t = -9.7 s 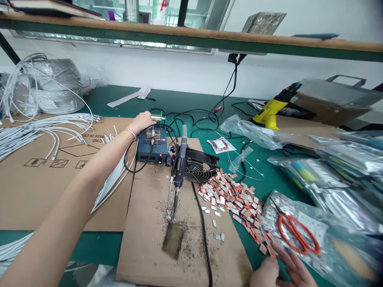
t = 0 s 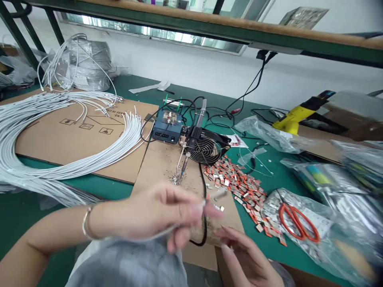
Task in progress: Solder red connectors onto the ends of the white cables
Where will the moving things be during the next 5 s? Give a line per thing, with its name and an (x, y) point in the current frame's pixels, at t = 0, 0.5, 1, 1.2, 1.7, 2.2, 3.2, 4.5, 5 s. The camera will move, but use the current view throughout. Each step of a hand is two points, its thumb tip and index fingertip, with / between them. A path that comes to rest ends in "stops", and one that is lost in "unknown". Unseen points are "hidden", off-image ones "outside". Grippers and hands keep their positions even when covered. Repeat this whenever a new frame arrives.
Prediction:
white cable: (150, 238) (158, 225) (126, 210) (131, 206) (136, 194) (138, 193) (134, 198) hidden hidden
red connector with metal plug: (218, 195) (179, 226) (184, 195) (183, 188) (183, 179) (184, 178) hidden hidden hidden
left hand: (210, 201)/(209, 221) (175, 227)/(173, 236) (177, 197)/(174, 202) (176, 190)/(174, 195) (176, 181)/(174, 185) (177, 181)/(174, 184) (173, 182)/(171, 186) (177, 109)/(169, 105) (172, 110)/(173, 112)
right hand: (220, 243)/(217, 227) (183, 224)/(179, 224) (183, 193)/(182, 197) (182, 186)/(182, 190) (183, 177)/(183, 180) (185, 177)/(184, 178) unknown

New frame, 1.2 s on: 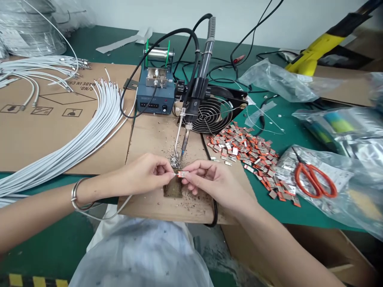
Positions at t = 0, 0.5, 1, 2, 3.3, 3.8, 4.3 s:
white cable: (119, 210) (124, 193) (125, 192) (122, 197) hidden hidden hidden
red connector with metal plug: (183, 174) (182, 161) (183, 160) hidden hidden hidden hidden
left hand: (174, 176)/(172, 182) (174, 165)/(171, 169) (174, 164)/(171, 169) (170, 166)/(168, 170) (162, 63)/(149, 58) (156, 68)/(158, 71) (155, 61)/(156, 64)
right hand: (182, 174)/(182, 175) (182, 160)/(182, 162) (184, 159)/(183, 160) unknown

